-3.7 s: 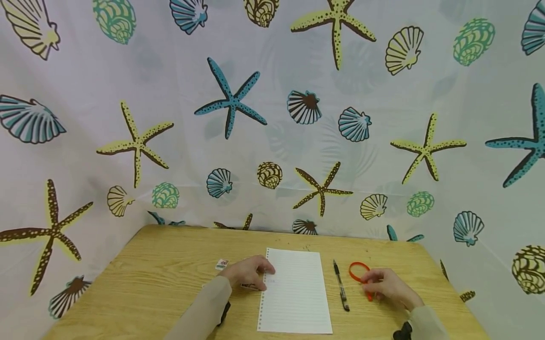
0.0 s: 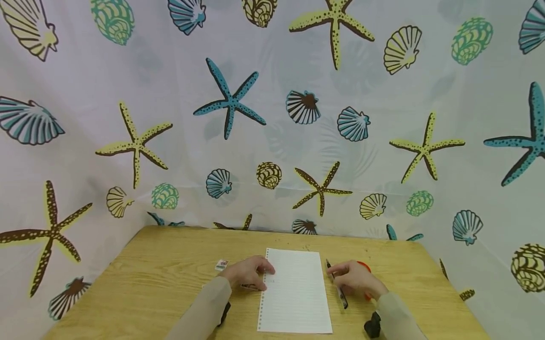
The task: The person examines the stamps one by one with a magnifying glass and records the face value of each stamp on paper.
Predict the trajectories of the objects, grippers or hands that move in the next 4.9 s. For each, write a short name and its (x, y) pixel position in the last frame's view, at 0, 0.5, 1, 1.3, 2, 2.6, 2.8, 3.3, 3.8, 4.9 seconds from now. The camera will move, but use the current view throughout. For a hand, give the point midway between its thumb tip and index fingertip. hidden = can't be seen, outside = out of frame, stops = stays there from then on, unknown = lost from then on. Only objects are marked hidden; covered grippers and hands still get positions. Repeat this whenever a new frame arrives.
black pen: (336, 283) (327, 281) (321, 278) (319, 277) (317, 276) (319, 263) (317, 264) (314, 266) (310, 267) (304, 265)
right hand: (311, 267) (302, 264) (297, 262) (294, 260) (289, 262) (289, 250) (284, 252) (277, 258) (276, 263) (272, 263)

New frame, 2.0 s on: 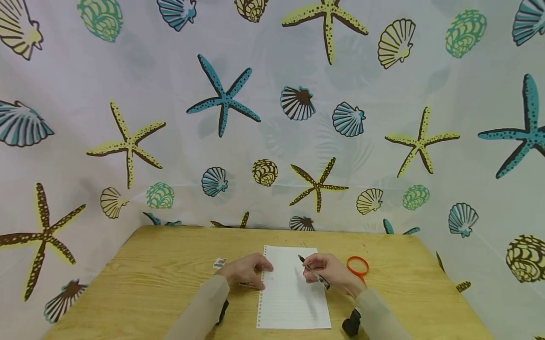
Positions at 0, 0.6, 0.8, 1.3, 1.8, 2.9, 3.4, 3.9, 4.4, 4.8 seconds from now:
black pen: (314, 272) (317, 260) (314, 261) (311, 263) (307, 264) (301, 262) stops
right hand: (287, 259) (286, 247) (281, 249) (275, 256) (274, 260) (270, 261) stops

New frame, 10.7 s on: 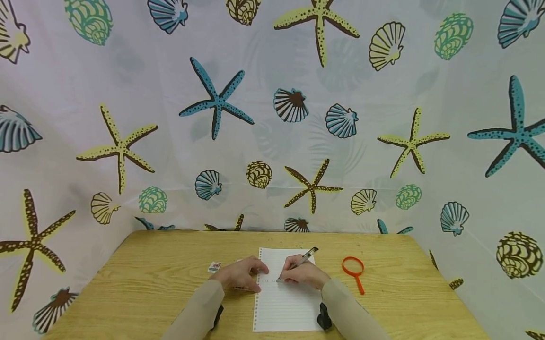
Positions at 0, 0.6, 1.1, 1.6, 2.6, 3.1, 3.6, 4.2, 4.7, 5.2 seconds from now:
black pen: (297, 263) (298, 263) (298, 262) (298, 261) (302, 262) (302, 264) (302, 261) (301, 267) (298, 277) (305, 275)
right hand: (268, 265) (268, 265) (268, 265) (268, 264) (270, 261) (266, 259) (266, 256) (267, 257) (273, 253) (274, 251)

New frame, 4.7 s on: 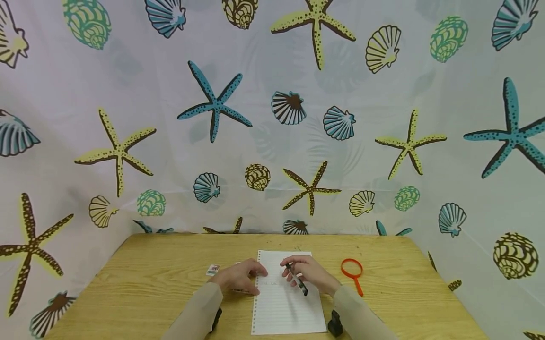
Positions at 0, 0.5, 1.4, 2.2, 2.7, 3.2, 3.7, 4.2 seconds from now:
black pen: (296, 279) (304, 277) (311, 278) (324, 277) (327, 277) stops
right hand: (272, 255) (272, 253) (283, 256) (299, 256) (301, 258) (302, 262) stops

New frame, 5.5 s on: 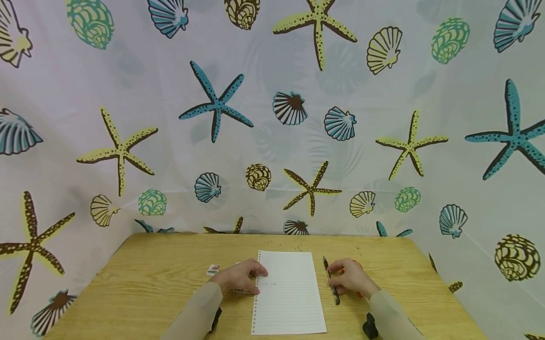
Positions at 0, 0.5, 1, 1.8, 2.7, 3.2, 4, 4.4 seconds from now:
left hand: (251, 272) (251, 271) (250, 265) (245, 257) (231, 254) (225, 251) (218, 251) (220, 252)
right hand: (308, 265) (308, 264) (312, 258) (325, 264) (327, 272) (329, 274) (329, 268) (325, 265)

